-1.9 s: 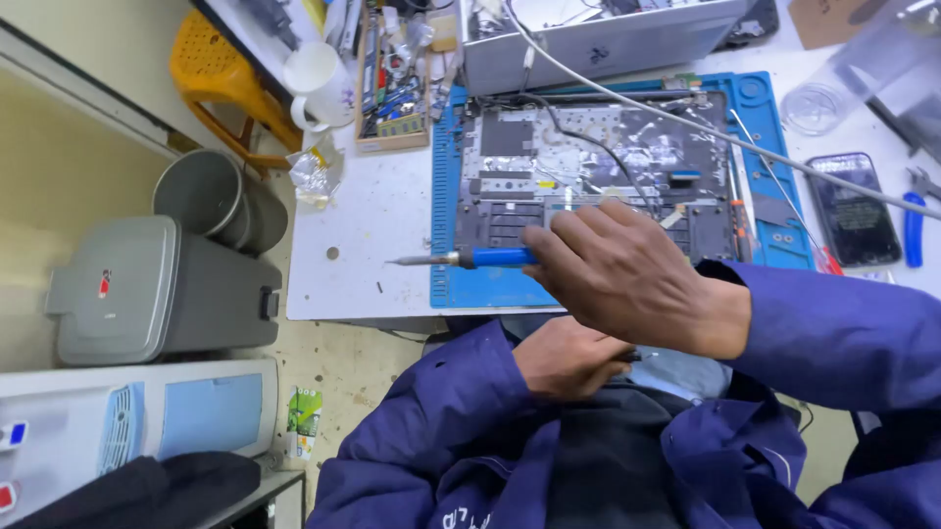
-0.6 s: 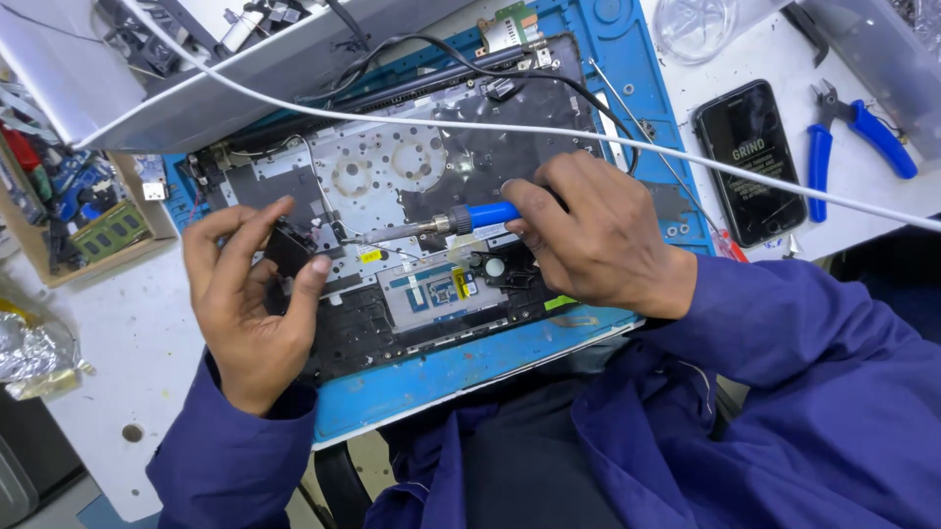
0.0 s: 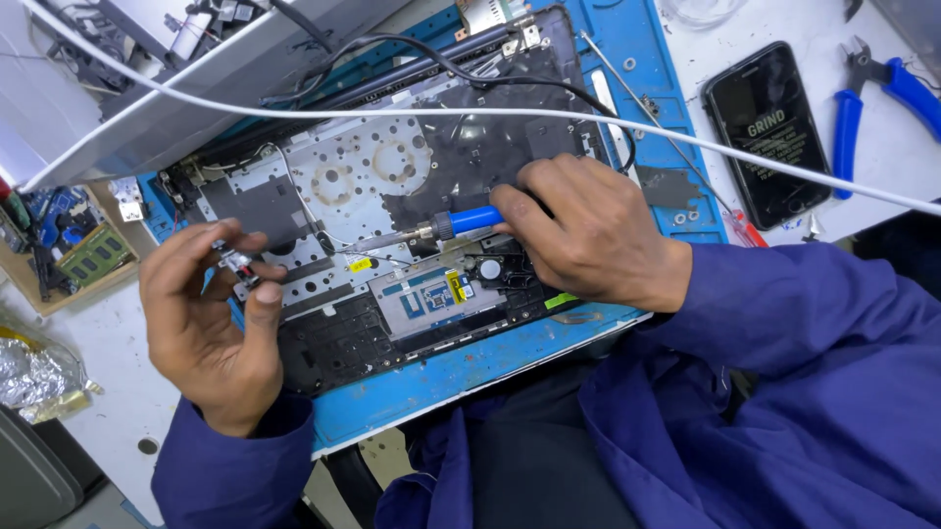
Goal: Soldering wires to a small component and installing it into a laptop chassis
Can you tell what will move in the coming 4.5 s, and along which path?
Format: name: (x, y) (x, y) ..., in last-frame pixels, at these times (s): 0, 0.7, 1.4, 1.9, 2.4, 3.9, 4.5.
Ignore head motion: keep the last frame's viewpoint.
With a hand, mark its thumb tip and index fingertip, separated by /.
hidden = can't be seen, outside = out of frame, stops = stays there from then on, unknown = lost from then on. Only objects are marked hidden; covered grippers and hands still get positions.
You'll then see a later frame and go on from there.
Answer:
blue-handled soldering iron: (453, 223) (454, 196) (454, 195) (454, 197) (454, 195) (470, 203) (467, 226)
small black laptop speaker module: (238, 267) (210, 242) (223, 252) (236, 249) (234, 243) (270, 257) (295, 274)
left hand: (261, 280)/(217, 237) (222, 270)/(201, 205) (240, 247)/(203, 242) (248, 242)/(203, 225) (248, 241)/(203, 221) (309, 265)/(225, 213) (333, 289)/(267, 219)
right hand: (494, 218)/(501, 191) (496, 207)/(493, 167) (496, 203)/(493, 167) (494, 206)/(493, 167) (493, 204)/(492, 166) (509, 218)/(495, 175) (494, 233)/(497, 201)

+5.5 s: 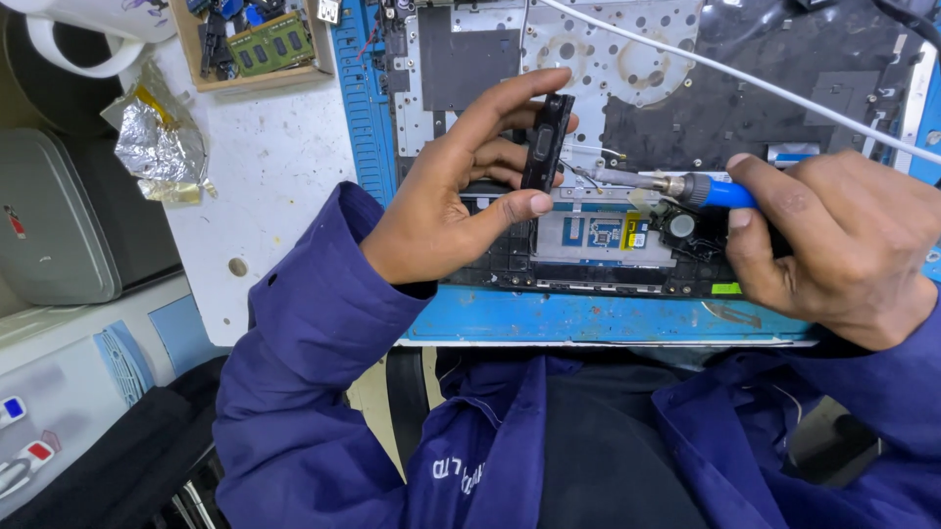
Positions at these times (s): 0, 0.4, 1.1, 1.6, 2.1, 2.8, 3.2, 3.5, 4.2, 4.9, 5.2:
blue-handled soldering iron: (706, 191) (721, 179) (724, 178) (730, 174) (723, 177) (724, 179) (706, 199) (710, 192) (722, 196) (700, 216) (701, 214)
small black laptop speaker module: (545, 145) (557, 172) (553, 193) (552, 194) (554, 195) (555, 195) (557, 195) (557, 195) (566, 201) stops
left hand: (549, 191)/(551, 79) (559, 215)/(579, 119) (551, 232)/(574, 147) (549, 232)/(575, 147) (550, 234)/(575, 147) (555, 230)/(579, 148) (558, 231)/(580, 150) (558, 232)/(580, 150) (562, 239)/(584, 155) stops
right hand: (743, 202)/(733, 157) (771, 190)/(764, 149) (759, 186)/(752, 150) (766, 182)/(760, 144) (758, 185)/(751, 147) (760, 188)/(752, 152) (742, 197)/(733, 169) (748, 202)/(741, 162) (767, 202)/(752, 165) (739, 216)/(730, 184) (741, 213)/(729, 182)

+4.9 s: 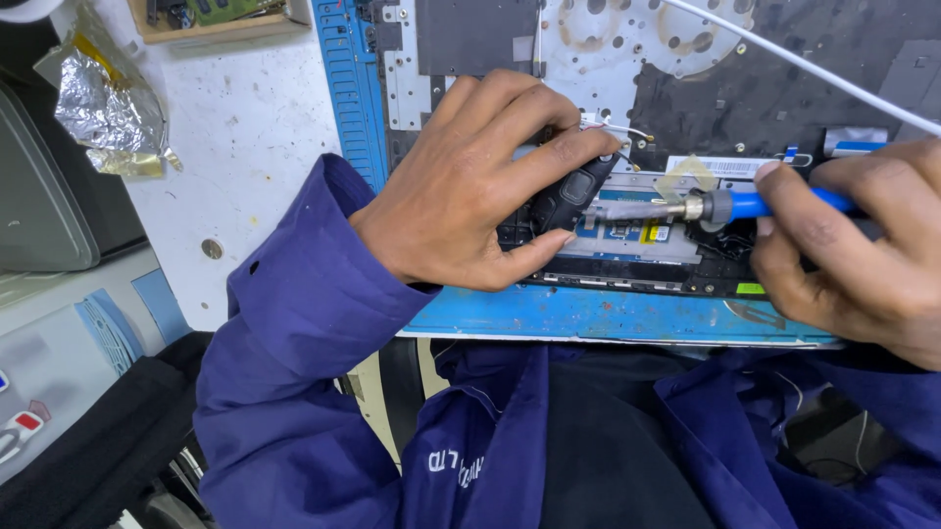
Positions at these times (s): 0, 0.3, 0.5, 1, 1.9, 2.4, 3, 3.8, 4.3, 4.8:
blue-handled soldering iron: (729, 206) (730, 204) (734, 198) (739, 199) (758, 182) (752, 182) (725, 214) (742, 199) (725, 218) (730, 208)
right hand: (775, 208)/(768, 170) (777, 205)/(767, 168) (783, 206)/(771, 166) (786, 209)/(778, 164) (806, 192)/(802, 145) (803, 190)/(795, 147) (774, 216)/(766, 171) (788, 211)/(779, 161) (771, 231)/(764, 177) (774, 222)/(770, 172)

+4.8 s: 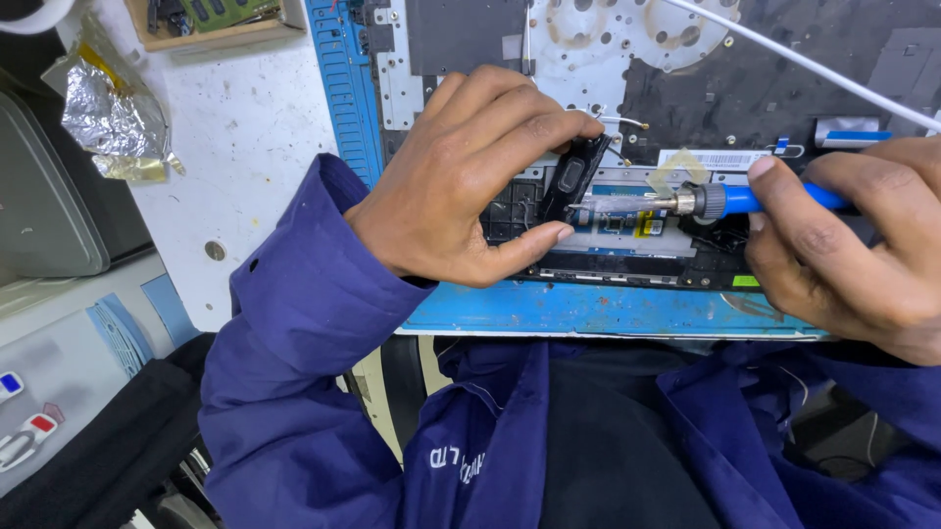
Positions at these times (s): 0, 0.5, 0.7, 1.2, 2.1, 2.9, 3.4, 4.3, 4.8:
blue-handled soldering iron: (722, 200) (728, 194) (721, 203) (726, 200) (726, 195) (760, 162) (764, 160) (769, 160) (756, 170)
right hand: (765, 212)/(760, 162) (771, 203)/(764, 158) (766, 210)/(758, 165) (770, 206)/(762, 160) (769, 200)/(761, 157) (804, 178)/(802, 126) (810, 175)/(808, 122) (813, 177)/(809, 125) (799, 188)/(795, 135)

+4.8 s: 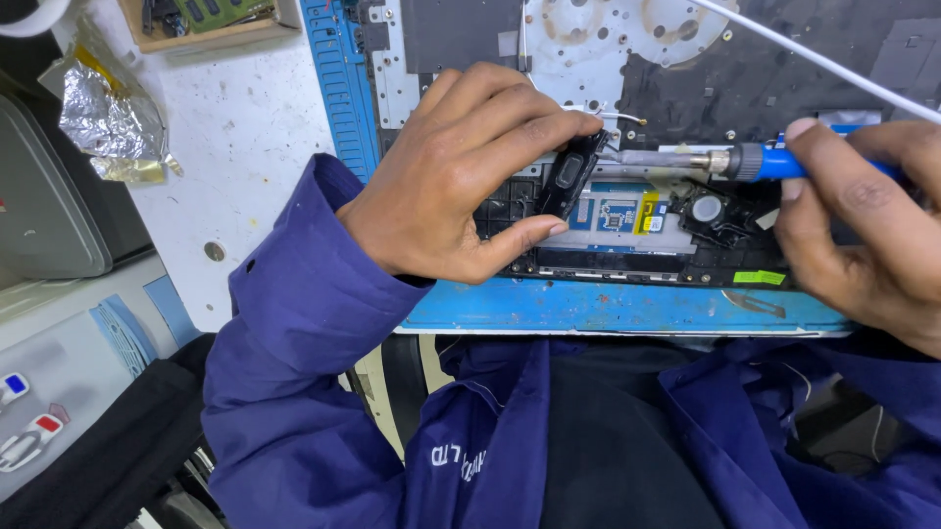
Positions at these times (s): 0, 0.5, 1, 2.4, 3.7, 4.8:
blue-handled soldering iron: (757, 162) (747, 173) (741, 178) (807, 140) (800, 146) (742, 202)
small black laptop speaker module: (570, 173) (572, 174) (573, 173) (532, 132) (496, 139) (549, 195)
left hand: (565, 218)/(590, 121) (569, 219)/(589, 121) (567, 220)/(592, 122) (543, 195)/(532, 65) (499, 157)/(513, 115) (560, 220)/(580, 145)
right hand: (800, 180)/(796, 126) (791, 192)/(782, 140) (790, 196)/(781, 140) (847, 175)/(863, 105) (838, 177)/(854, 111) (789, 213)/(778, 156)

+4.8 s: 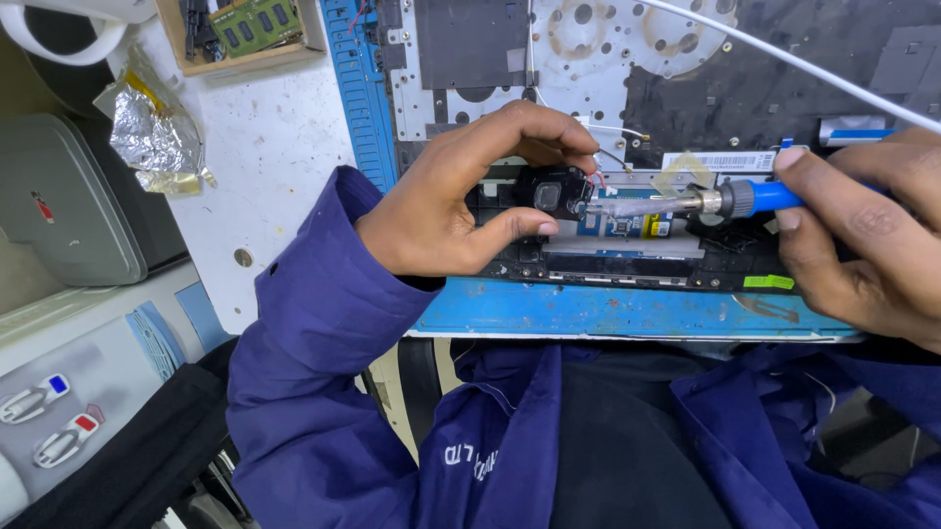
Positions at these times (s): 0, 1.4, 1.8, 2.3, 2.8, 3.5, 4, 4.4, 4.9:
blue-handled soldering iron: (750, 198) (750, 190) (754, 188) (768, 195) (774, 185) (784, 179) (792, 175) (795, 170) (798, 162)
small black laptop speaker module: (556, 193) (555, 189) (555, 190) (550, 188) (532, 130) (550, 169) (558, 166) (564, 179) (566, 180)
left hand: (568, 216)/(585, 144) (566, 211)/(588, 139) (567, 214)/(587, 137) (568, 214)/(578, 130) (549, 167)/(569, 139) (560, 175)/(547, 158) (567, 185)/(566, 142) (575, 201)/(553, 157) (570, 180)/(555, 157)
right hand: (798, 208)/(784, 152) (797, 202)/(784, 148) (804, 201)/(786, 141) (814, 203)/(809, 148) (816, 201)/(815, 136) (825, 200)/(825, 132) (830, 200)/(834, 130) unknown

